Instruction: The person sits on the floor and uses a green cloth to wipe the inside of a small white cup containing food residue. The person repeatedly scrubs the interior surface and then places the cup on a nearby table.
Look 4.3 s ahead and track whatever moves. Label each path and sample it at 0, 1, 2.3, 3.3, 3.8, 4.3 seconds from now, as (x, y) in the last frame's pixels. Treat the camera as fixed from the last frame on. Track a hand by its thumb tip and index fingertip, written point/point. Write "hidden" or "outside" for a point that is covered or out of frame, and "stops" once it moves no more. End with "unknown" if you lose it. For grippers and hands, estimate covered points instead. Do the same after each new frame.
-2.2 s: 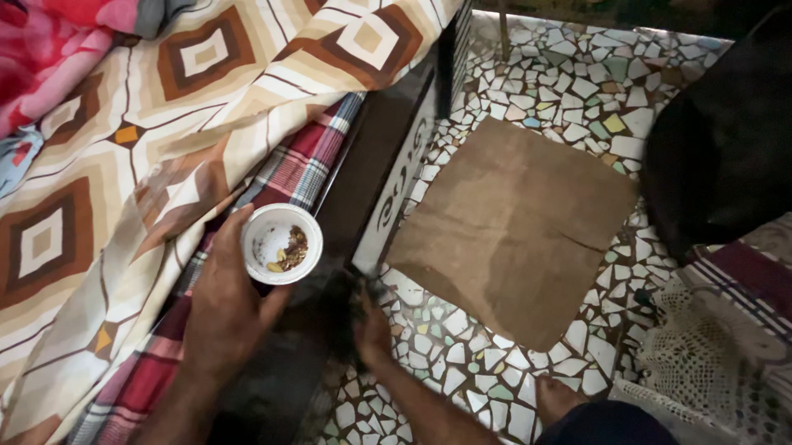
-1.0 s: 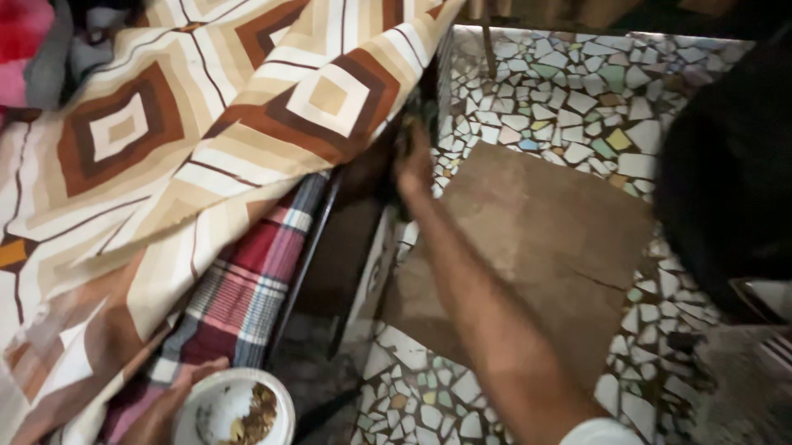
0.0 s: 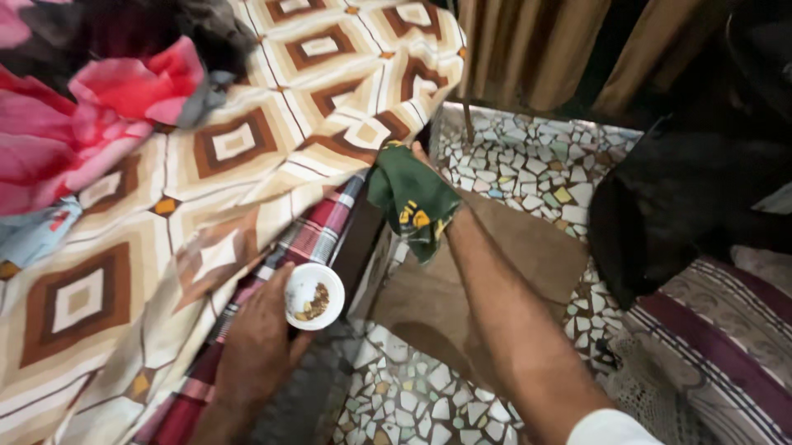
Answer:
small white cup: (312, 297) (334, 285) (337, 277) (354, 278) (351, 277) (351, 292)
green cloth with yellow print: (411, 200) (321, 147) (361, 275) (351, 330) (370, 271) (372, 244)
left hand: (312, 331)/(285, 266) (335, 315)/(308, 256) (335, 312)/(318, 243) (354, 310)/(330, 247) (352, 308)/(328, 247) (348, 324)/(333, 259)
right hand: (401, 148)/(378, 171) (318, 88)/(331, 87) (352, 285)/(365, 260) (351, 300)/(357, 286) (351, 296)/(362, 266) (354, 263)/(372, 239)

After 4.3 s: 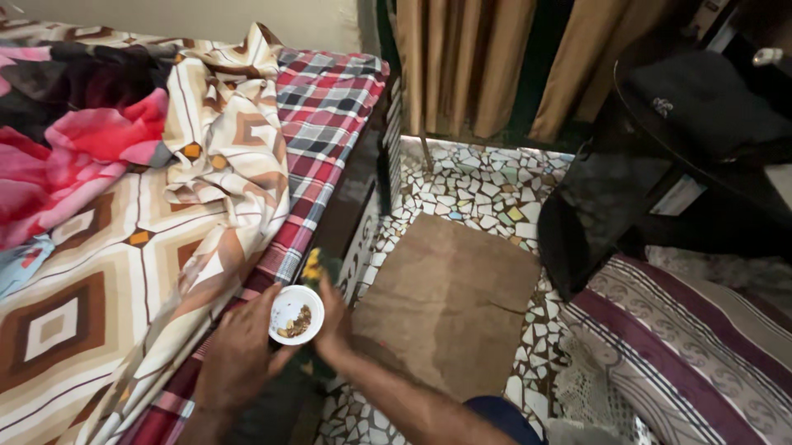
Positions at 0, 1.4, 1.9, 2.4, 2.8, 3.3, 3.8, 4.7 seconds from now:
small white cup: (295, 315) (292, 313) (293, 312) (296, 311) (296, 298) (299, 293) (287, 300) (324, 215)
green cloth with yellow print: (322, 272) (320, 339) (337, 282) (350, 267) (312, 371) (380, 300) (342, 258) (342, 284)
left hand: (294, 347)/(275, 286) (298, 342)/(267, 283) (298, 344)/(268, 283) (292, 346)/(270, 281) (302, 327)/(273, 271) (304, 317)/(279, 265) (291, 333)/(263, 272) (333, 237)/(302, 187)
right hand: (305, 291)/(322, 267) (297, 354)/(309, 333) (327, 289)/(327, 289) (351, 241)/(350, 242) (313, 383)/(315, 362) (368, 312)/(352, 273) (344, 272)/(310, 243) (338, 232)/(339, 218)

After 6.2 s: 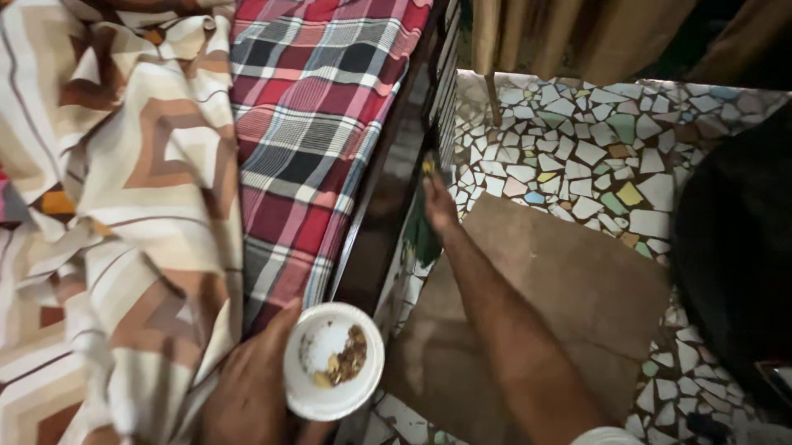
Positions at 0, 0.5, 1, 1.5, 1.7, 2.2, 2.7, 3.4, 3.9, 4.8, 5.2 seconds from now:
small white cup: (332, 361) (351, 341) (358, 317) (349, 352) (348, 353) (338, 343) (334, 341) (308, 333) (323, 345) (321, 337) (320, 328)
green cloth with yellow print: (424, 216) (396, 288) (355, 393) (357, 427) (383, 383) (400, 261) (381, 330) (380, 326) (387, 300) (384, 284) (373, 294)
left hand: (326, 399)/(281, 315) (353, 377)/(308, 291) (365, 354)/(311, 275) (351, 388)/(315, 310) (354, 388)/(306, 316) (352, 377)/(290, 306) (350, 377)/(283, 305) (333, 364)/(258, 298) (338, 375)/(276, 307) (338, 366)/(274, 300) (337, 357)/(278, 292)
right hand: (426, 182)/(429, 171) (415, 369)/(420, 356) (341, 421)/(356, 386) (348, 385)/(359, 359) (396, 344)/(418, 313) (381, 271)/(400, 231) (358, 347)/(366, 311) (348, 347)/(371, 296) (362, 323)/(376, 282) (361, 301)/(378, 262) (353, 310)/(374, 265)

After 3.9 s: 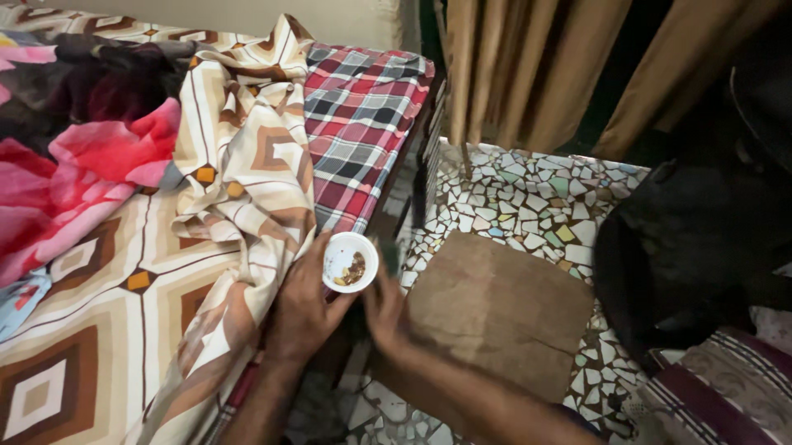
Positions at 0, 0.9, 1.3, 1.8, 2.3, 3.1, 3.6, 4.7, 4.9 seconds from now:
green cloth with yellow print: (384, 266) (382, 256) (373, 266) (375, 268) (374, 298) (329, 338) (364, 299) (375, 317) (400, 242)
left hand: (356, 286)/(324, 232) (355, 284)/(322, 229) (353, 281)/(323, 227) (354, 285)/(318, 230) (349, 289)/(322, 233) (343, 299)/(315, 240) (349, 301)/(316, 242) (352, 296)/(321, 240) (352, 293)/(323, 238)
right hand: (365, 281)/(376, 253) (365, 266)/(378, 242) (358, 275)/(374, 245) (361, 269)/(371, 251) (369, 258)/(370, 249) (325, 327)/(331, 305) (346, 296)/(355, 274) (366, 262)/(372, 235) (389, 257)/(381, 217)

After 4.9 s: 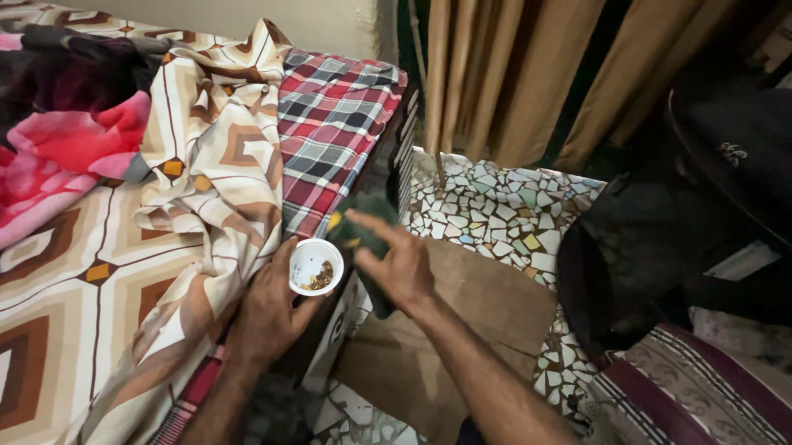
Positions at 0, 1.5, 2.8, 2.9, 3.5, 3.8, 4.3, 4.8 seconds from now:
small white cup: (314, 267) (317, 266) (315, 263) (312, 266) (300, 267) (304, 265) (297, 319) (305, 312)
green cloth with yellow print: (369, 241) (314, 373) (304, 370) (305, 351) (321, 320) (279, 399) (316, 352) (312, 358)
left hand: (320, 292)/(290, 237) (325, 294)/(287, 238) (329, 287)/(291, 235) (324, 291)/(288, 239) (318, 288)/(280, 242) (322, 289)/(289, 246) (298, 349)/(272, 289) (307, 344)/(283, 279)
right hand: (357, 257)/(350, 217) (322, 309)/(331, 287) (286, 366)/(316, 329) (288, 362)/(306, 334) (315, 311)/(320, 287) (264, 433)/(289, 377) (293, 366)/(313, 331) (295, 371)/(312, 328)

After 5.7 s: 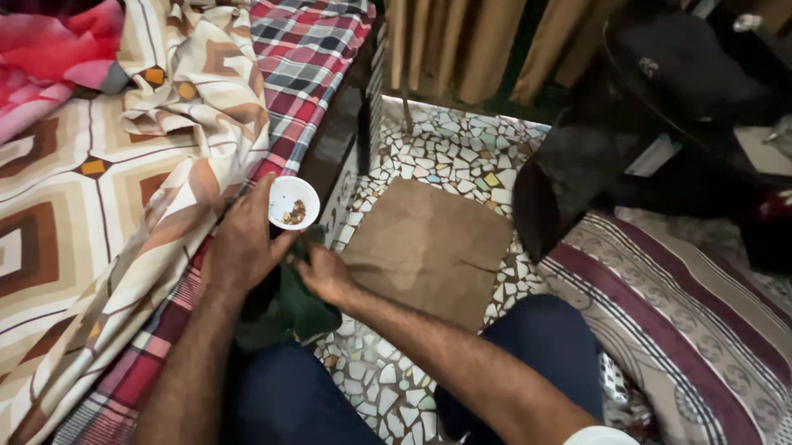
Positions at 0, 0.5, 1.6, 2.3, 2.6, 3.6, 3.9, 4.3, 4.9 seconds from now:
small white cup: (292, 203) (293, 204) (285, 203) (285, 203) (284, 202) (298, 208) (304, 210) (294, 209) (283, 188)
green cloth with yellow print: (303, 290) (300, 272) (291, 287) (322, 198) (317, 186) (347, 157) (378, 200) (327, 205) (309, 261)
left hand: (296, 230)/(267, 174) (298, 231)/(269, 176) (293, 231)/(257, 175) (294, 230)/(256, 174) (292, 230)/(253, 173) (295, 237)/(286, 171) (300, 235)/(295, 175) (298, 234)/(290, 175) (291, 217)/(252, 159)
right hand: (289, 261)/(302, 239) (295, 247)/(306, 222) (294, 314)/(283, 279) (309, 234)/(310, 197) (313, 212)/(300, 185) (347, 159)/(332, 117) (380, 195)/(372, 160) (339, 223)/(312, 211) (294, 270)/(302, 236)

